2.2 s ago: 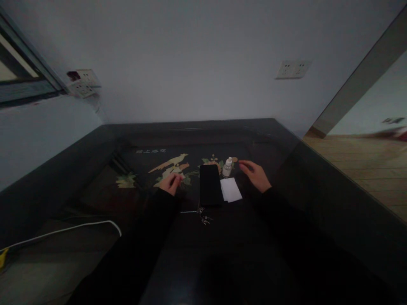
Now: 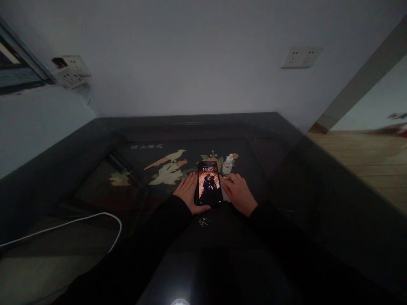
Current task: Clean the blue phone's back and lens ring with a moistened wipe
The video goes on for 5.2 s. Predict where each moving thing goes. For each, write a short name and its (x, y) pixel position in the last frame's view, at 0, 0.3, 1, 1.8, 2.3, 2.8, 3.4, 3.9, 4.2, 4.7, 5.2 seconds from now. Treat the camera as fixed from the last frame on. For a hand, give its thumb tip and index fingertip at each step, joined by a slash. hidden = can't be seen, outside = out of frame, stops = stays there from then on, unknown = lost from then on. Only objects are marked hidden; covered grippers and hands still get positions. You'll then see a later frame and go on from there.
smartphone: (209, 183) (209, 183) (209, 183) (209, 183) (206, 183) (212, 185) (223, 199) (224, 200) stops
left hand: (207, 208)/(198, 174) (207, 208)/(197, 174) (208, 208)/(197, 175) (193, 170)/(193, 162) (192, 161)/(192, 161) (187, 181)/(188, 177) (193, 190)/(197, 184) (194, 197)/(201, 187) (193, 197)/(199, 188) (192, 196)/(198, 188) (194, 193)/(198, 188)
right hand: (224, 184)/(218, 176) (223, 184)/(218, 176) (224, 184)/(219, 176) (216, 202)/(219, 194) (215, 206)/(217, 188) (236, 192)/(232, 183) (241, 188)/(239, 182) (244, 189)/(240, 183) (244, 191)/(240, 185) (241, 192)/(240, 195) (241, 193)/(240, 193)

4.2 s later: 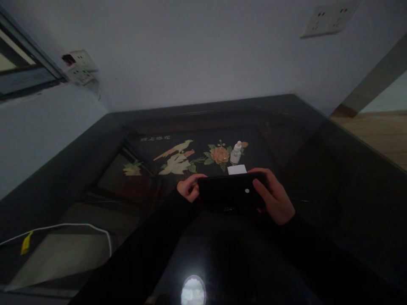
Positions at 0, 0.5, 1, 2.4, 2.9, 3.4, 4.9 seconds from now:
smartphone: (231, 191) (232, 191) (232, 192) (239, 187) (239, 190) (243, 188) (243, 190)
left hand: (199, 187)/(206, 178) (198, 185)/(205, 178) (200, 182)/(204, 178) (210, 194)/(213, 185) (212, 197)/(211, 193) (209, 193)/(212, 196) (211, 196)/(213, 201)
right hand: (252, 179)/(248, 173) (250, 181)/(249, 184) (250, 182)/(249, 182) (256, 175)/(260, 182) (258, 183)/(256, 181) (264, 179)/(260, 179) (263, 181)/(260, 180)

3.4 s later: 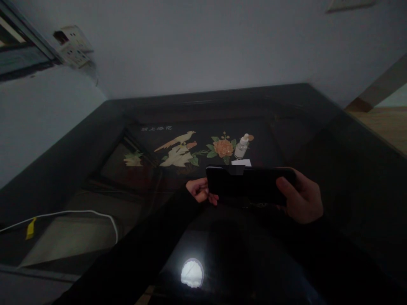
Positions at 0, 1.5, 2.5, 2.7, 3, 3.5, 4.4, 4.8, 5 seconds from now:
smartphone: (249, 185) (246, 187) (245, 186) (241, 182) (237, 185) (233, 185) (233, 183) (213, 176) (199, 172)
dark phone case with charm: hidden hidden hidden hidden hidden hidden (255, 193) (242, 191) (232, 175)
left hand: (213, 188)/(215, 190) (215, 191)/(216, 196) (215, 191)/(212, 197) (209, 187)/(210, 192) (216, 204)/(209, 160) (210, 201)/(207, 165) (223, 196)/(215, 176) (205, 181)/(198, 164) (185, 168)/(188, 152)
right hand: (274, 176)/(269, 176) (273, 178)/(269, 177) (276, 166)/(273, 174) (271, 166)/(266, 170) (266, 169)/(260, 175) (259, 175)/(253, 177) (249, 185)/(247, 181) (253, 186)/(254, 170) (239, 198)/(243, 173)

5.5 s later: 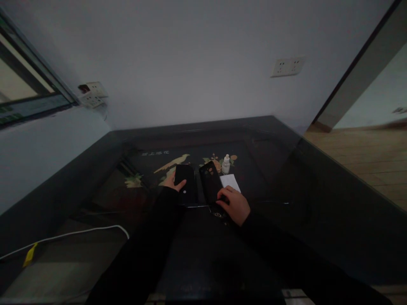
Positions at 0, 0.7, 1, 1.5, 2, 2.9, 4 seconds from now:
smartphone: (185, 184) (192, 183) stops
left hand: (186, 181)/(179, 171) (191, 180)/(183, 171) (193, 181)/(183, 173) (197, 186)/(195, 173) (199, 189)/(198, 176) (229, 166)/(223, 160) (229, 166)/(224, 161)
right hand: (218, 201)/(218, 199) (215, 203)/(216, 201) (217, 202)/(217, 202) (218, 201)/(217, 202) (217, 201)/(216, 202) (223, 157)/(229, 155) (224, 155)/(223, 152)

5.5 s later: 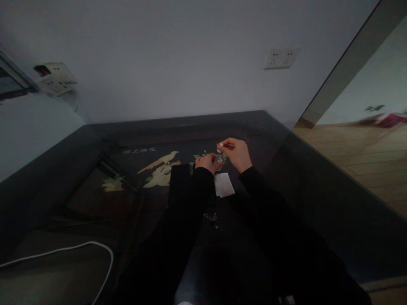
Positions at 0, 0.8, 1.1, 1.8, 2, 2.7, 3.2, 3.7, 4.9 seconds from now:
white wipe: (224, 185) (224, 185) (224, 185) (224, 185) (224, 185) (224, 185) (224, 185) (225, 187) (224, 195)
white spray bottle cap with tube: (220, 147) (230, 172) (233, 164) (219, 153) stops
left hand: (222, 164)/(217, 159) (223, 164)/(218, 159) (223, 164)/(218, 159) (223, 163)/(217, 160) (223, 163)/(217, 159) (223, 164)/(217, 158) (224, 168)/(218, 153) (192, 178)/(188, 176) (214, 191)/(210, 190)
right hand: (219, 146)/(220, 146) (228, 171)/(229, 172) (234, 162)/(232, 162) (219, 152)/(217, 148) (218, 154)/(217, 154) (218, 152)/(222, 155) (230, 158)/(232, 159) (224, 187)/(221, 175) (223, 190)/(223, 187)

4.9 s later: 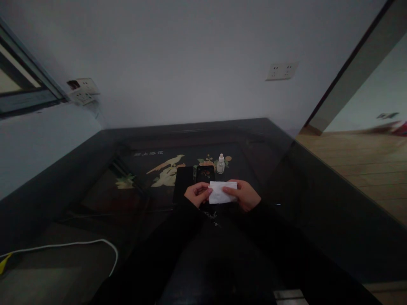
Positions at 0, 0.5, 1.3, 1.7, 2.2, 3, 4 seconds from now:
dark phone case with charm: (205, 178) (205, 178) (204, 184) (199, 181) (202, 185) (203, 189) (198, 185)
white wipe: (222, 192) (222, 196) (228, 188) (234, 181) (216, 176) (205, 171) (202, 197)
left hand: (214, 189)/(211, 189) (213, 192)/(209, 190) (194, 176)/(191, 171) (192, 179)/(200, 176) (195, 181)/(213, 183) (196, 183)/(212, 183) (191, 181)/(210, 180)
right hand: (222, 189)/(223, 187) (218, 194)/(218, 191) (223, 187)/(225, 184) (229, 180)/(230, 179) (210, 174)/(213, 172) (198, 172)/(200, 169) (195, 198)/(195, 192)

